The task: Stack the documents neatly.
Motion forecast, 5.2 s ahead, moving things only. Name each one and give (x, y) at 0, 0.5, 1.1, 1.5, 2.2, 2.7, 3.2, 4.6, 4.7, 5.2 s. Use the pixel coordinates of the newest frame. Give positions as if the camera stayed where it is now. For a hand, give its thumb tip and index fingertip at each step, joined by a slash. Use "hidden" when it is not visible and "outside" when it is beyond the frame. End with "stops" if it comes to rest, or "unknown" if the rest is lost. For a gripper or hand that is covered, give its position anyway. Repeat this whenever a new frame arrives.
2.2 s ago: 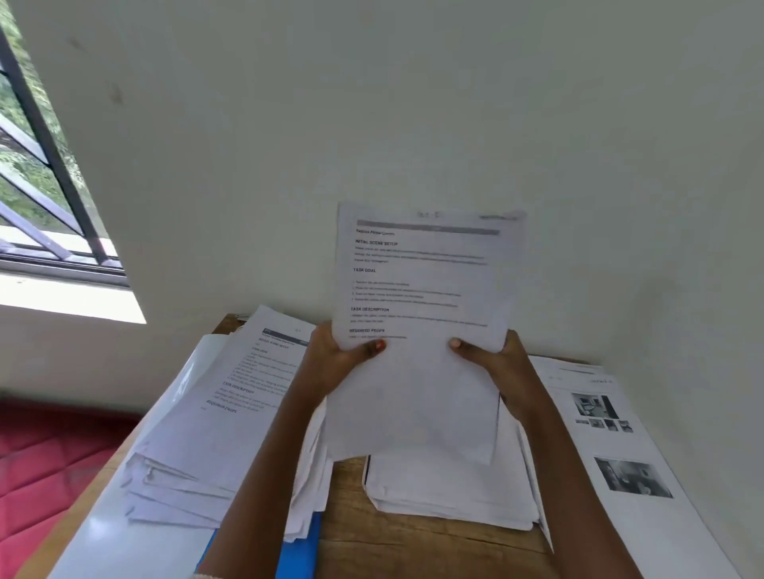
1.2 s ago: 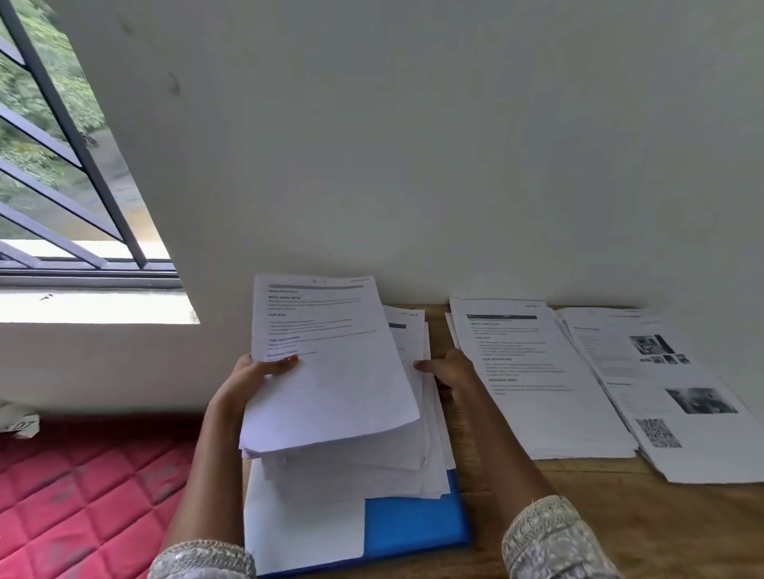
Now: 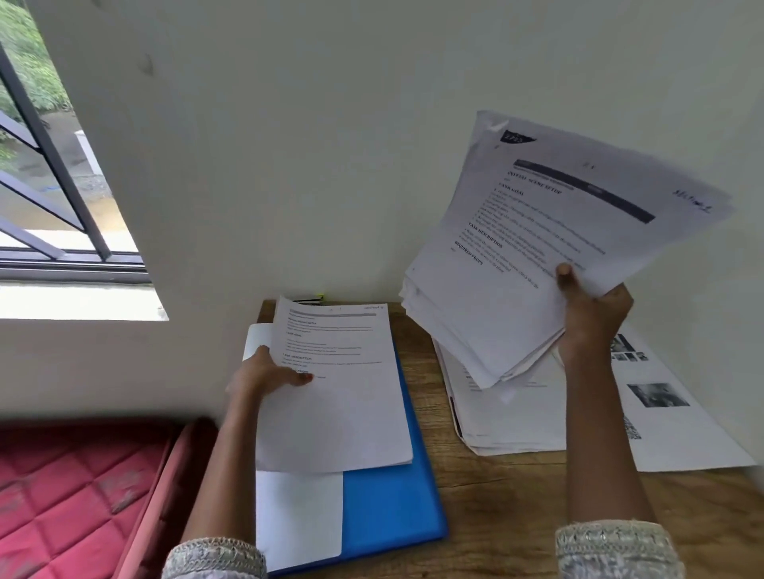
thin stack of printed papers with gray header: (337, 382) (359, 375) stops
thick uneven stack of printed papers: (537, 245) (563, 265) (637, 269) (629, 283) (622, 272) (594, 286) (584, 289) (546, 419) (541, 410) (553, 397)
left hand: (316, 375)/(283, 363) (466, 272)/(433, 229) (548, 260)/(539, 246) (539, 268)/(519, 248) (537, 252)/(518, 242) (525, 283)/(506, 271) (511, 292)/(506, 280) (477, 366)/(446, 337) (476, 363)/(436, 328) (488, 361)/(440, 322)
right hand: (557, 259)/(579, 258) (573, 266)/(577, 257) (595, 273)/(601, 262) (599, 271)/(597, 252) (590, 275)/(596, 252) (575, 297)/(553, 285) (551, 317)/(559, 295) (536, 341)/(541, 329) (534, 339)/(540, 327) (562, 352)/(568, 348)

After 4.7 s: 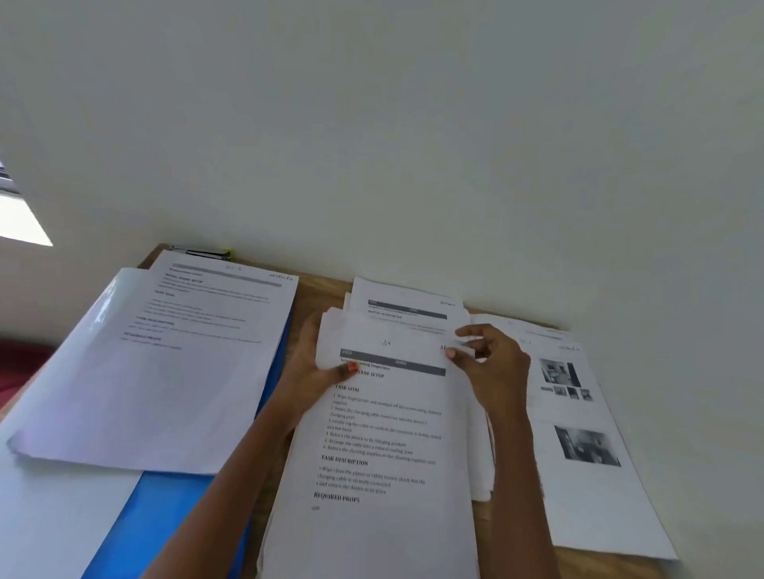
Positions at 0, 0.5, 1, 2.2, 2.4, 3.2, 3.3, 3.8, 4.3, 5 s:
thick uneven stack of printed papers: (380, 451) (380, 451) (384, 450) (382, 445) (383, 444) (384, 446) (384, 445) (384, 442) (387, 444) (392, 440)
left hand: (364, 365)/(333, 313) (365, 368)/(335, 308) (360, 379)/(356, 368) (352, 373)/(348, 355) (353, 371)/(349, 356) (366, 378)/(338, 334) (365, 375)/(337, 339) (351, 369)/(333, 338) (349, 368)/(341, 354) (340, 357)/(339, 354)
right hand: (447, 350)/(456, 336) (469, 373)/(472, 371) (481, 340)/(478, 340) (451, 358)/(457, 353) (454, 357)/(454, 356) (475, 355)/(468, 375) (497, 345)/(463, 372) (465, 381)/(468, 367) (481, 381)/(471, 376) (488, 374)/(500, 371)

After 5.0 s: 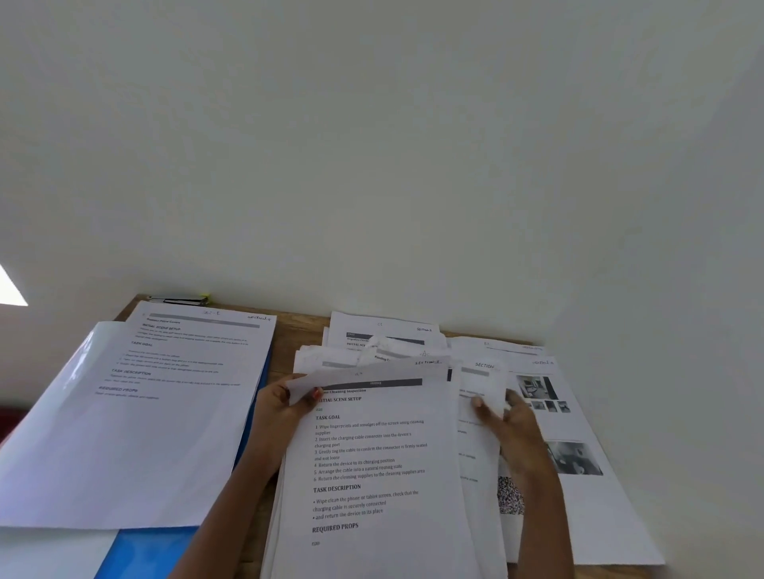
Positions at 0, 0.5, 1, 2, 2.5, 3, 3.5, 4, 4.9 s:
thick uneven stack of printed papers: (376, 472) (376, 466) (316, 439) (391, 474) (375, 483) (374, 486) (428, 301) (415, 344) (374, 506)
printed document with gray header: (480, 454) (514, 424) (546, 396) hidden hidden hidden hidden hidden hidden
left hand: (320, 392)/(319, 389) (310, 371)/(322, 375) (251, 312)/(268, 328) (330, 368)/(333, 384) (344, 402)/(298, 364) (338, 413)/(325, 400) (386, 262)/(381, 238) (394, 303)/(384, 277) (354, 440)/(336, 395)

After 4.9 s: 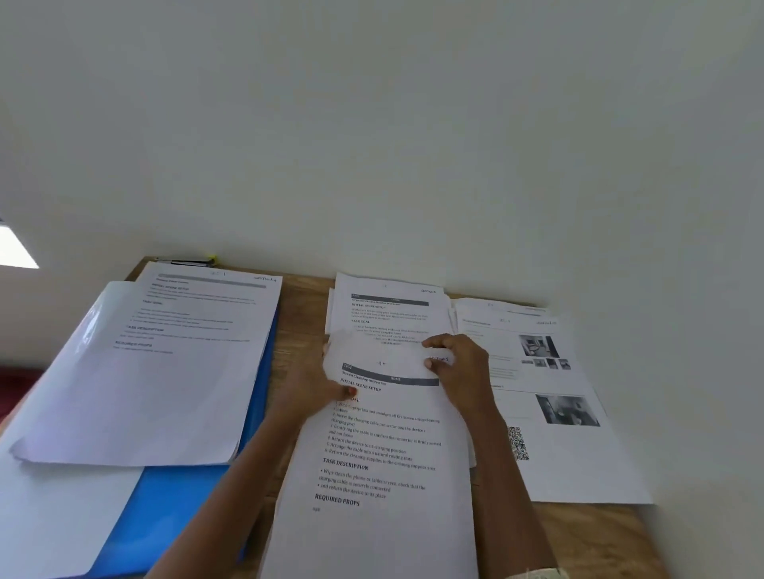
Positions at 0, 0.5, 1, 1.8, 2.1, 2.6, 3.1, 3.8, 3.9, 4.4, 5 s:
left hand: (360, 392)/(342, 352) (367, 368)/(378, 326) (353, 382)/(369, 383) (356, 396)/(370, 390) (356, 387)/(369, 391) (359, 399)/(373, 386) (357, 404)/(371, 395) (362, 393)/(373, 394) (362, 399)/(371, 394) (365, 389)/(376, 392) (360, 389)/(372, 390)
right hand: (427, 362)/(424, 343) (431, 369)/(428, 364) (403, 363)/(406, 348) (416, 383)/(409, 386) (408, 367)/(406, 377) (407, 372)/(407, 357) (428, 344)/(418, 353) (409, 380)/(411, 368) (414, 378)/(412, 374) (406, 363)/(405, 353) (397, 376)/(395, 355)

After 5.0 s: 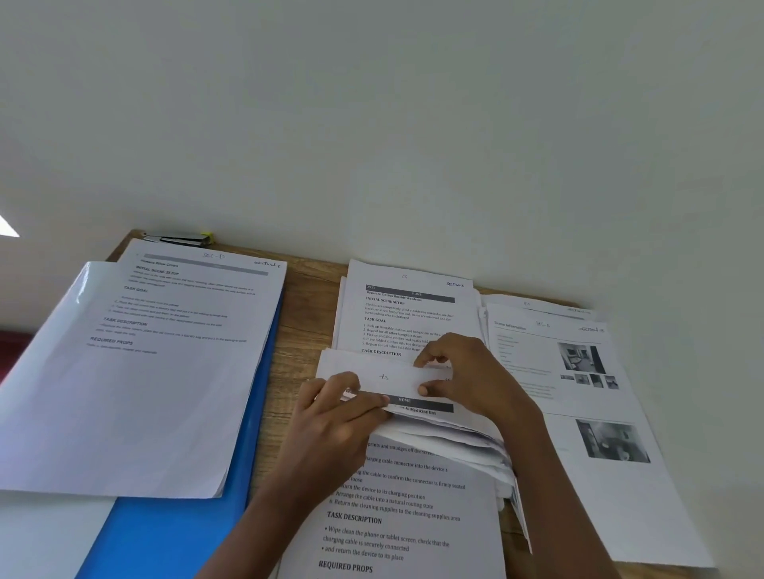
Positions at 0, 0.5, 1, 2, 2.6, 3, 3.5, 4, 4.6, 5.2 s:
thick uneven stack of printed papers: (394, 492) (395, 494) (396, 490) (395, 478) (314, 474) (401, 496) (395, 504) (397, 495) (400, 503) (402, 494)
printed document with gray header: hidden hidden hidden (644, 297) (441, 446) (402, 490) (395, 504) (397, 508) (398, 526) (401, 514)
left hand: (372, 416)/(387, 415) (373, 418)/(385, 418) (375, 407)/(385, 405) (381, 377)/(383, 356) (369, 340)/(371, 335) (411, 345)/(395, 370) (380, 410)/(389, 402) (364, 500)/(403, 453) (371, 497)/(406, 443) (372, 486)/(405, 446)
right hand: (417, 393)/(416, 366) (420, 389)/(419, 394) (416, 409)/(419, 407) (746, 347)/(741, 343) (517, 378)/(517, 368) (452, 422)/(454, 408) (521, 368)/(516, 369) (425, 394)/(432, 367) (450, 408)/(441, 416) (431, 390)/(441, 387)

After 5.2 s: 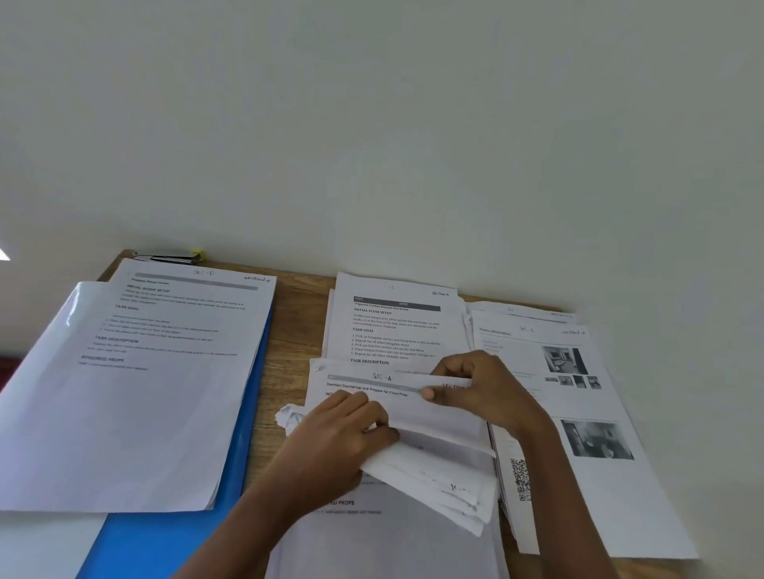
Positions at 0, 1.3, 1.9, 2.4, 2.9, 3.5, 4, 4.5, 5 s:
thick uneven stack of printed papers: (392, 499) (387, 489) (390, 487) (391, 469) (431, 315) (416, 327) (420, 326) (410, 311) (299, 347)
printed document with gray header: (392, 519) (387, 489) hidden hidden hidden hidden hidden hidden hidden
printed document marked Section A: (388, 394) (554, 334) (394, 486) (393, 480) (433, 322) (417, 333) (421, 330) (411, 313) (299, 349)
left hand: (363, 493)/(394, 451) (409, 307)/(392, 384) (372, 400)/(381, 394) (297, 209)/(411, 270) (380, 299)/(386, 242) (369, 282)/(380, 248) (374, 316)/(368, 283) (364, 309)/(362, 287) (265, 321)/(267, 311)
right hand: (417, 395)/(427, 392) (590, 273)/(584, 273) (426, 410)/(449, 386) (442, 457)/(443, 394) (476, 339)/(500, 283) (472, 339)/(485, 283) (459, 335)/(481, 301) (443, 329)/(459, 303) (445, 372)/(467, 365)

